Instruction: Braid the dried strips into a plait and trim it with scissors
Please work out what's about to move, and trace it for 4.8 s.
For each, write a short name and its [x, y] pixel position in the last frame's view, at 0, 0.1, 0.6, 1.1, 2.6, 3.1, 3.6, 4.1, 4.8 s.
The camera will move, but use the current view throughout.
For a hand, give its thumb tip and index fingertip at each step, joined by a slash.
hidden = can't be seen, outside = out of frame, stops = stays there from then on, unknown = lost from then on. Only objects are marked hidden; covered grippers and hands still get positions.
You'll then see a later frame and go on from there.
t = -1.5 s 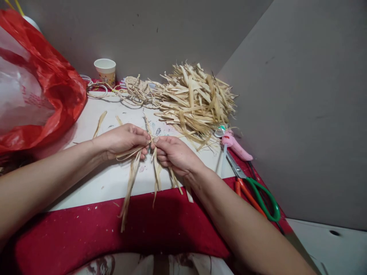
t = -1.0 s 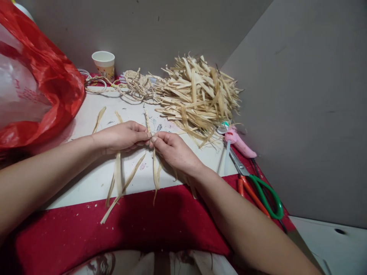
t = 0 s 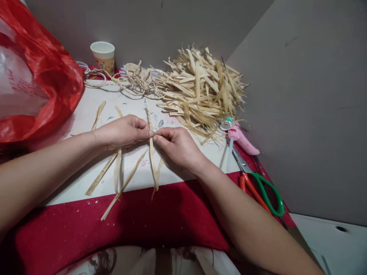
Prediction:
right hand: [154, 138]/[155, 148] [153, 142]/[151, 147] [157, 139]/[154, 139] [155, 137]/[158, 138] [155, 139]/[156, 143] [170, 132]/[170, 132] [158, 139]/[160, 140] [157, 139]/[160, 137] [158, 136]/[157, 138]

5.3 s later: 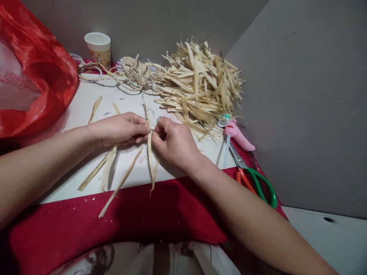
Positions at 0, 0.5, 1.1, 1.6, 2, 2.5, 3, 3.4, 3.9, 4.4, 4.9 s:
left hand: [152, 135]/[142, 140] [152, 137]/[143, 141] [151, 137]/[143, 141] [154, 137]/[147, 140] [155, 135]/[148, 142] [155, 130]/[146, 136] [156, 132]/[143, 133] [154, 129]/[139, 133] [150, 135]/[143, 139] [141, 132]/[147, 128] [152, 156]/[158, 148]
right hand: [155, 135]/[155, 137] [151, 137]/[155, 141] [155, 137]/[158, 140] [153, 138]/[159, 139] [155, 138]/[157, 140] [151, 137]/[150, 142] [171, 124]/[170, 128] [146, 139]/[149, 138] [145, 131]/[155, 139] [148, 135]/[153, 142] [153, 133]/[158, 137]

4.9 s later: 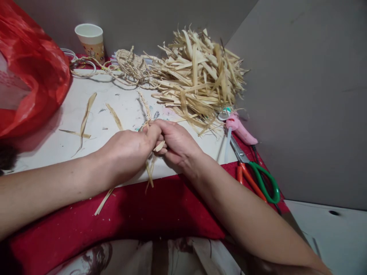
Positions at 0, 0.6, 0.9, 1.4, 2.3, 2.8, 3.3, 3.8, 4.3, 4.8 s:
plait of dried strips: [149, 122] [148, 122] [149, 123] [147, 123] [148, 127] [147, 126] [149, 125] [149, 125] [146, 121] [139, 127]
left hand: [149, 154]/[155, 145] [147, 122]/[146, 121] [151, 131]/[149, 127] [147, 125]/[141, 133] [153, 130]/[144, 136] [153, 130]/[144, 135] [155, 128]/[138, 133] [152, 130]/[144, 135] [150, 129]/[138, 135] [141, 134]/[133, 138]
right hand: [149, 129]/[154, 133] [149, 124]/[153, 133] [147, 124]/[152, 134] [148, 124]/[151, 135] [152, 130]/[156, 138] [156, 129]/[157, 137] [149, 142]/[148, 142] [150, 112]/[162, 131] [143, 117]/[151, 121] [137, 117]/[142, 120]

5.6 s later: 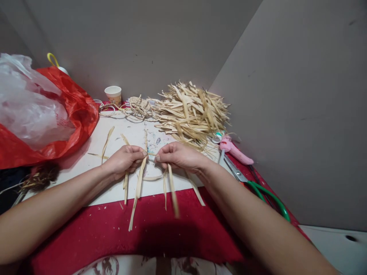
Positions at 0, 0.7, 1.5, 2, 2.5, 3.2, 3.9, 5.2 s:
plait of dried strips: [147, 154] [146, 155] [145, 155] [145, 156] [144, 154] [144, 155] [141, 147] [145, 130]
single dried strip: [179, 131] [179, 131] [187, 135] [173, 165] [169, 162] [164, 182] hidden hidden
left hand: [148, 154]/[143, 159] [148, 154]/[139, 160] [147, 157]/[139, 161] [148, 156]/[143, 161] [147, 156]/[143, 159] [145, 157]/[142, 160] [140, 149]/[137, 153] [144, 131]/[141, 133]
right hand: [154, 160]/[160, 165] [183, 133]/[185, 137] [188, 128]/[185, 128] [162, 150]/[168, 150] [168, 154]/[162, 152] [153, 161]/[152, 165] [146, 138]/[146, 139] [151, 126]/[148, 127]

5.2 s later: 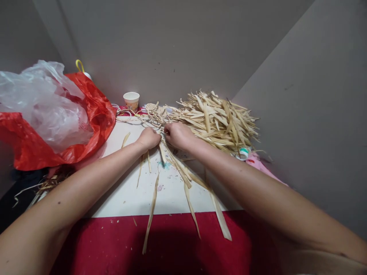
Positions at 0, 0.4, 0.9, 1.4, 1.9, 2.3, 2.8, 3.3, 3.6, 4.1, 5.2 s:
plait of dried strips: [162, 138] [161, 138] [161, 138] [161, 139] [161, 140] [161, 141] [160, 143] [160, 147] [161, 146] [166, 158] [165, 166]
left hand: [161, 139]/[159, 142] [159, 140]/[158, 141] [159, 140]/[159, 143] [159, 142]/[159, 144] [159, 143]/[160, 146] [160, 145]/[161, 147] [161, 146]/[159, 149] [160, 150]/[156, 151] [161, 151]/[156, 152] [169, 162]/[164, 164] [163, 166]/[161, 172]
right hand: [169, 134]/[166, 135] [164, 130]/[159, 130] [161, 128]/[160, 130] [166, 132]/[159, 131] [166, 131]/[159, 129] [167, 129]/[159, 128] [171, 128]/[162, 125] [169, 134]/[169, 137] [166, 135]/[166, 133] [169, 138]/[171, 142] [184, 154]/[184, 160]

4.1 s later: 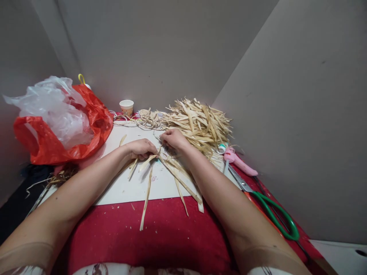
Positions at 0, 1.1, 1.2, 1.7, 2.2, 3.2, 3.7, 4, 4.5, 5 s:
left hand: [160, 156]/[156, 157] [156, 159]/[154, 163] [156, 161]/[153, 165] [156, 161]/[154, 164] [157, 160]/[154, 165] [157, 160]/[155, 164] [157, 160]/[155, 164] [158, 160]/[154, 164] [157, 161]/[155, 164] [158, 162]/[156, 168]
right hand: [161, 138]/[162, 140] [172, 149]/[173, 154] [181, 145]/[178, 148] [163, 161]/[168, 168] [172, 154]/[176, 159] [161, 156]/[160, 160] [157, 168]/[156, 164] [174, 157]/[174, 156] [155, 159]/[160, 169] [157, 161]/[162, 166]

